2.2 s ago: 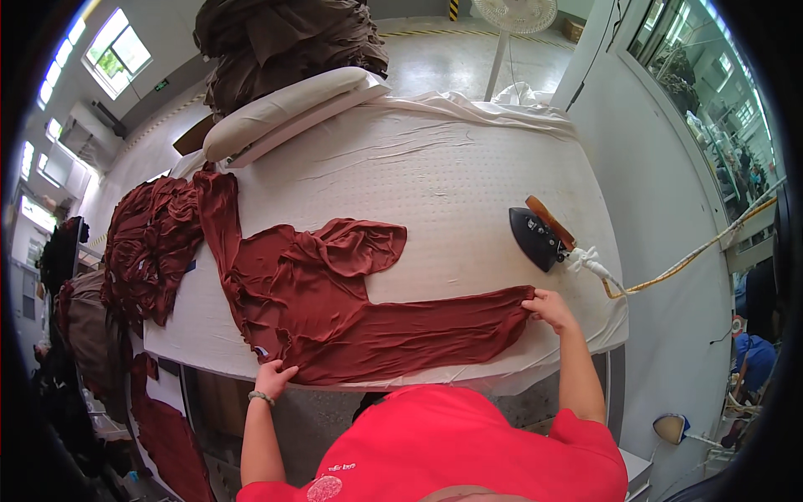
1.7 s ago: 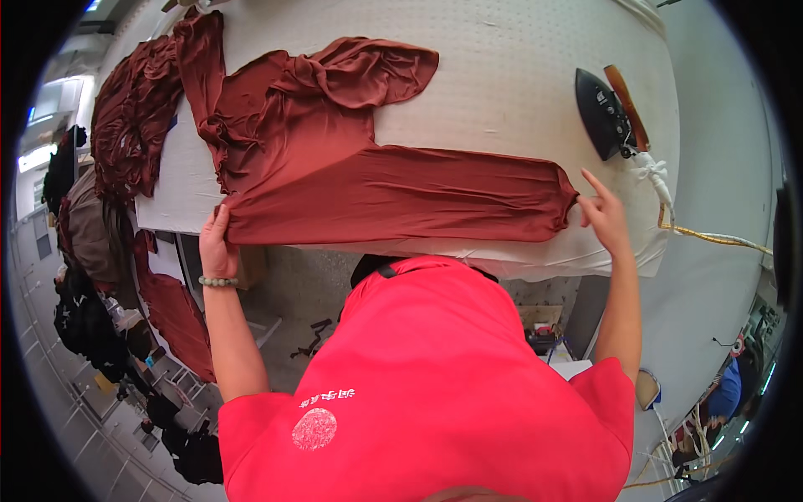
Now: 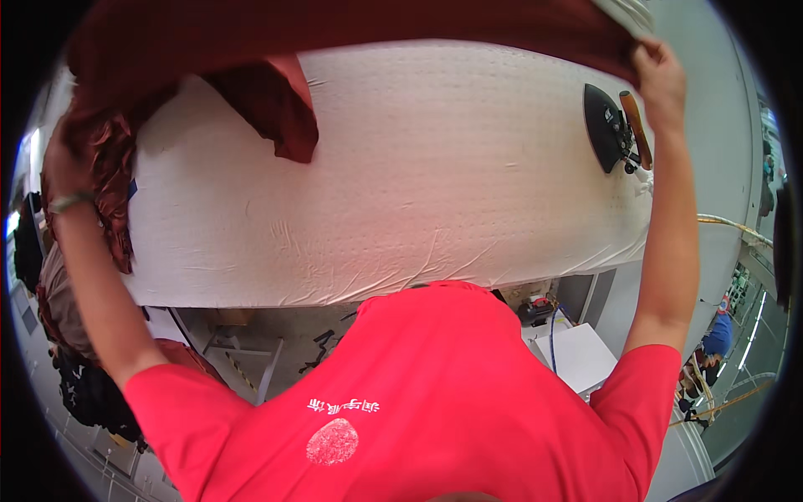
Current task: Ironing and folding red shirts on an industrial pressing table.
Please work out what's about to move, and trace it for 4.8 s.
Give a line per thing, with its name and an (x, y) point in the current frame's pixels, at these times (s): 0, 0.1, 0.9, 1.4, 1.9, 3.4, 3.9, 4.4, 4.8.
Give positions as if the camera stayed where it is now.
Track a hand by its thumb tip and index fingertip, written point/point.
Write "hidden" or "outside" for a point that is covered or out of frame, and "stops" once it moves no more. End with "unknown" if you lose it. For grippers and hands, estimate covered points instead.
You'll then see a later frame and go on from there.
dark red long-sleeved shirt: (251, 44) (260, 100) (291, 179) (304, 186) (350, 217) (364, 209) (373, 224) (349, 222) (358, 215)
steam iron with wooden handle: (612, 128) (612, 128) (612, 128) (612, 128) (612, 128) (612, 128) (553, 124) (544, 154) (518, 156)
left hand: (105, 147)/(97, 127) (141, 190)/(146, 183) (217, 264)/(217, 262) (234, 285)/(228, 284) (360, 180)/(361, 172) (541, 206)/(551, 180) (549, 198)/(555, 173) (485, 185)/(484, 176) (329, 156)/(321, 153)
right hand: (624, 42)/(619, 38) (601, 105)/(600, 99) (565, 193)/(563, 168) (555, 211)/(548, 193) (548, 191)/(554, 186) (556, 162)/(560, 156) (561, 113)/(564, 84) (565, 150)/(543, 128) (534, 154)/(522, 133)

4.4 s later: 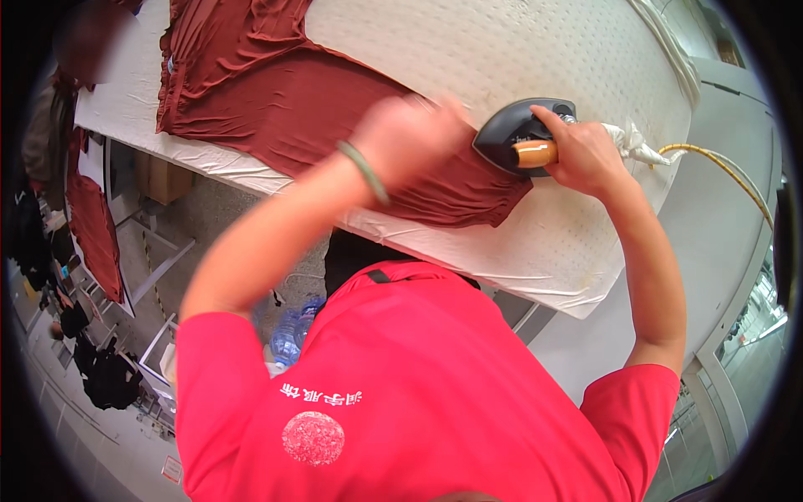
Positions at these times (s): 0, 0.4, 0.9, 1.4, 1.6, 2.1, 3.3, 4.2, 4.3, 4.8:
dark red long-sleeved shirt: (276, 75) (292, 81) (258, 78) (195, 42) (195, 42) (195, 42) outside (226, 26) (232, 22) (273, 63)
steam iron with wooden handle: (524, 138) (491, 119) (363, 49) (522, 72) (511, 80) (367, 60) (541, 69) stops
left hand: (435, 125)/(439, 116) (310, 29)/(304, 23) (322, 28)/(322, 18) (165, 93)/(164, 87) (180, 99)/(178, 94) (313, 108)/(312, 92) outside (249, 95)/(244, 95) (248, 93)/(244, 94) (217, 119)/(214, 122)
right hand: (553, 151)/(537, 112) (511, 129)/(508, 98) (380, 47)/(398, 36) (537, 57)/(556, 65) (525, 74)/(540, 75) (390, 61)/(409, 52) (548, 142)/(548, 145) (552, 203)/(564, 205) (553, 196)/(558, 195) (560, 219)/(565, 223)

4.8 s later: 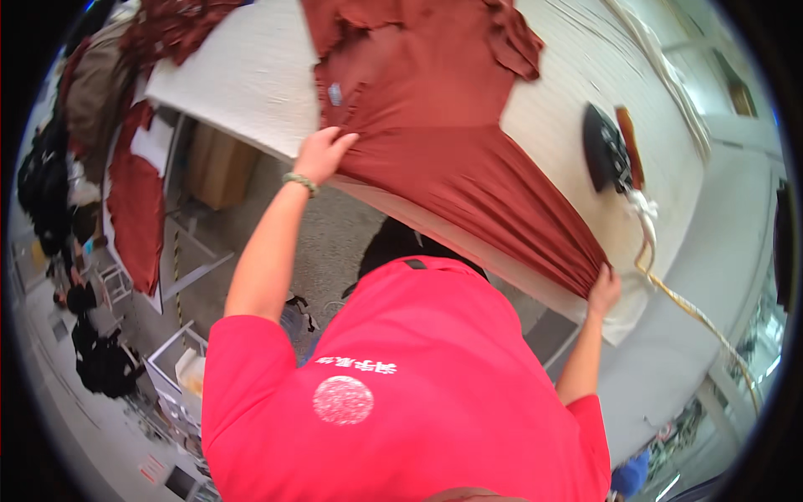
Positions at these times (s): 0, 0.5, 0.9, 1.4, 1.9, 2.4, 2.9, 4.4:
dark red long-sleeved shirt: (433, 107) (438, 119) (434, 111) (424, 100) (432, 115) (428, 127) (421, 129) (464, 75)
steam iron with wooden handle: (611, 148) (607, 145) (567, 142) (431, 155) (429, 180) (493, 200) (555, 237) (635, 201)
left hand: (356, 136)/(344, 138) (352, 132)/(343, 136) (348, 138)/(345, 146) (352, 139)/(348, 147) (335, 135)/(337, 140) (321, 124)/(325, 129) (306, 108)/(313, 113) (320, 4)/(331, 5)
right hand: (605, 266)/(607, 270) (620, 157)/(642, 144) (574, 144)/(589, 147) (444, 169)/(465, 158) (440, 208)/(457, 186) (503, 236)/(514, 217) (558, 256)/(574, 247) (669, 255)/(668, 246)

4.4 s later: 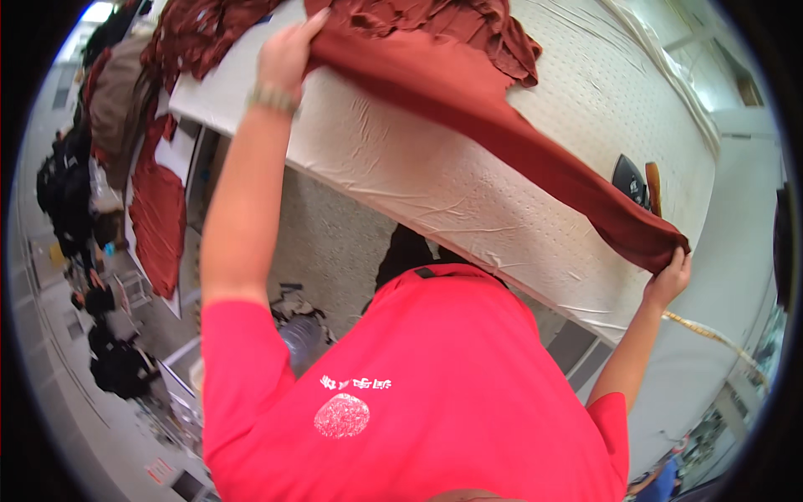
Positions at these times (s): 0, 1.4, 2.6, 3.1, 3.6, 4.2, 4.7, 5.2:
dark red long-sleeved shirt: (439, 69) (418, 113) (441, 131) (474, 133) (478, 120) (412, 114) (406, 94) (481, 46)
steam iron with wooden handle: (636, 186) (636, 186) (537, 93) (583, 231) (556, 202) (645, 229) stops
left hand: (316, 21)/(327, 21) (417, 36)/(422, 37) (555, 53)/(544, 50) (554, 37)/(545, 38) (544, 22)/(544, 26) (305, 168)/(309, 168) (411, 213)/(384, 185) (432, 97)/(427, 87)
right hand: (681, 247)/(679, 239) (609, 302)/(605, 298) (545, 135)/(552, 113) (590, 249)/(606, 241) (563, 229)/(570, 213) (651, 218)/(659, 223) (467, 89)/(482, 74) (719, 119)/(708, 102)

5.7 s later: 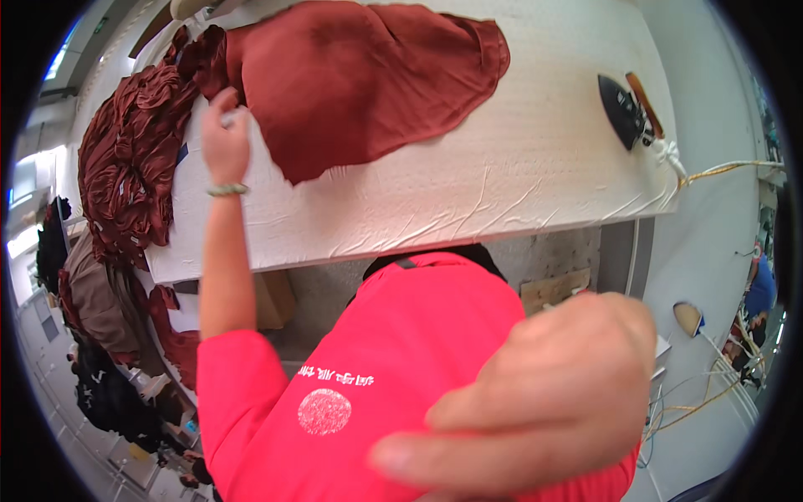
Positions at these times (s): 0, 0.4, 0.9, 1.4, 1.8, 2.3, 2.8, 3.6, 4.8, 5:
dark red long-sleeved shirt: (358, 88) (379, 92) (380, 73) (426, 22) (372, 135) (345, 158) outside (417, 74) (481, 203) (494, 241)
left hand: (244, 109)/(231, 91) (305, 189)/(288, 172) (285, 187)/(278, 182) (191, 276)/(187, 268) (220, 297)/(222, 295) (253, 274)/(251, 272) unknown
right hand: (471, 418)/(444, 419) (354, 467)/(305, 398) (513, 32)/(504, 23) (522, 19)/(517, 12) (516, 137)/(514, 130) (526, 114)/(521, 105) unknown

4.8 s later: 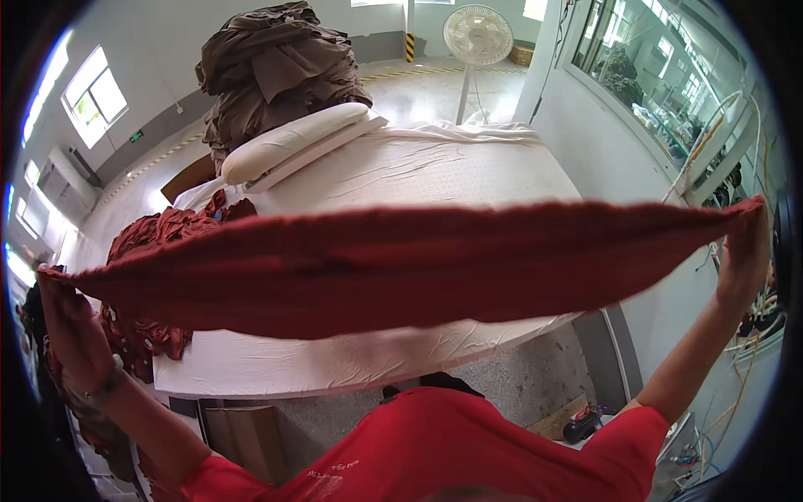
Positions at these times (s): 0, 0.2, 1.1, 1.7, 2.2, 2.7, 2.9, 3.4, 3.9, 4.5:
dark red long-sleeved shirt: (401, 270) (408, 268) (389, 200) (406, 243) (416, 266) (417, 257) (415, 257) (411, 250) (409, 231) (410, 242)
left hand: (56, 288)/(54, 265) (123, 205)/(135, 199) (249, 282)/(256, 279) (277, 334)/(276, 331) (322, 359)/(314, 357) (312, 346)/(306, 356) (319, 351)/(312, 359) (303, 205)/(304, 209) (272, 193)/(273, 198) (366, 188)/(361, 181)
right hand: (758, 214)/(750, 190) (652, 143)/(637, 133) (544, 198)/(537, 199) (564, 243)/(560, 239) (542, 286)/(543, 285) (540, 288)/(543, 291) (537, 296)/(541, 298) (463, 166)/(465, 164) (480, 137)/(482, 139) (425, 172)/(427, 164)

